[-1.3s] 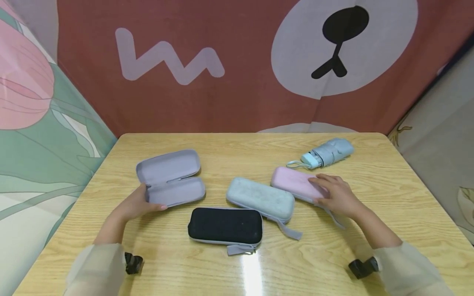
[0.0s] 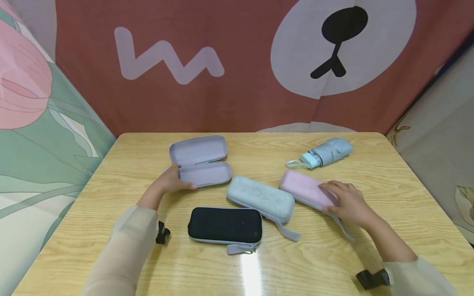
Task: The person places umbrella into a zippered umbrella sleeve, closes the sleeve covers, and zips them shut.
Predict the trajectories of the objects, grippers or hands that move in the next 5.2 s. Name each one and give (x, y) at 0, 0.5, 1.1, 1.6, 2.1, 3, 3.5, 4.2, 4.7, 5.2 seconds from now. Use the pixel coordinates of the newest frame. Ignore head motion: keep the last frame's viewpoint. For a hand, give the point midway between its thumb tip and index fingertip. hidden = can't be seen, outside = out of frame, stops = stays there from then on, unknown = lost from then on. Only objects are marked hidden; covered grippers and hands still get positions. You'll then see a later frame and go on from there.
lavender-blue zippered umbrella case: (201, 164) (209, 160) (216, 157) (223, 156) stops
light blue folded umbrella: (327, 153) (327, 153) (327, 153) (327, 153) (327, 153) (325, 153) (319, 154) (309, 155) (275, 149) (254, 156)
left hand: (186, 172) (195, 168) (203, 165) (209, 164) stops
right hand: (324, 198) (328, 199) (324, 181) (327, 158) (323, 152) (318, 154) unknown

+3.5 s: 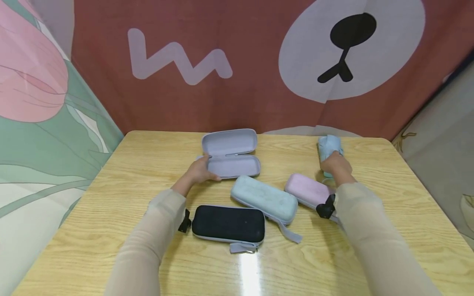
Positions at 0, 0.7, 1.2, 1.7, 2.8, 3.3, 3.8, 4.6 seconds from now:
light blue folded umbrella: (324, 157) (314, 158) (280, 151) (260, 157) (243, 163) (240, 163) (237, 164) (236, 165)

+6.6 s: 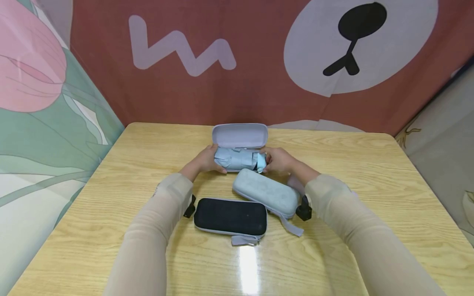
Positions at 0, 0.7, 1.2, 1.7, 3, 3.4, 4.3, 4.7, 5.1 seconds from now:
lavender-blue zippered umbrella case: (240, 149) (240, 148) (241, 149) (240, 152) (240, 158) stops
left hand: (224, 156) (218, 140) (217, 136) (217, 139) (220, 149) (221, 150) (223, 153) (227, 155) (228, 155)
right hand: (263, 161) (260, 161) (260, 161) (262, 162) (265, 158) (264, 153) (264, 158) (260, 154) (250, 147)

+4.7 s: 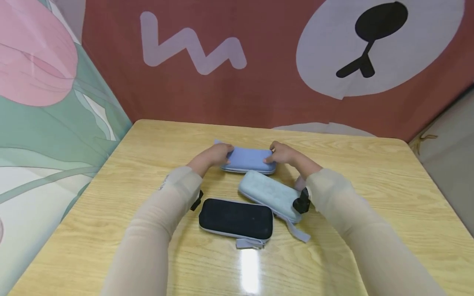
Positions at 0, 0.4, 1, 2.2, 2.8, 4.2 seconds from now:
right hand: (268, 155) (258, 148) (258, 148) unknown

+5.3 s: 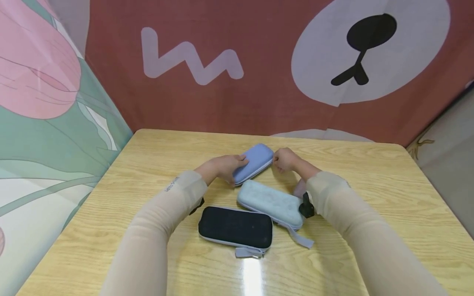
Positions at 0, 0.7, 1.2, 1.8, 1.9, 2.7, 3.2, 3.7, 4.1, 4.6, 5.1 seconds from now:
lavender-blue zippered umbrella case: (250, 164) (252, 161) (251, 157) (247, 155) (247, 155) (240, 159) (235, 162) (230, 163) (231, 165) stops
left hand: (245, 174) (248, 169) (250, 166) (250, 166) (253, 165) (244, 168) (244, 167) (246, 165) (245, 165) (235, 164) (236, 164)
right hand: (279, 165) (275, 165) (267, 168) (261, 173) (262, 173) (265, 171) (266, 172) (266, 172) (267, 173) (270, 174) (264, 180)

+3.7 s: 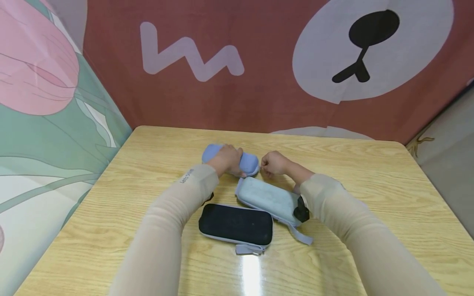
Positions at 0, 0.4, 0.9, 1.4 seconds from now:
left hand: (246, 163) (245, 162) (236, 161) (236, 161)

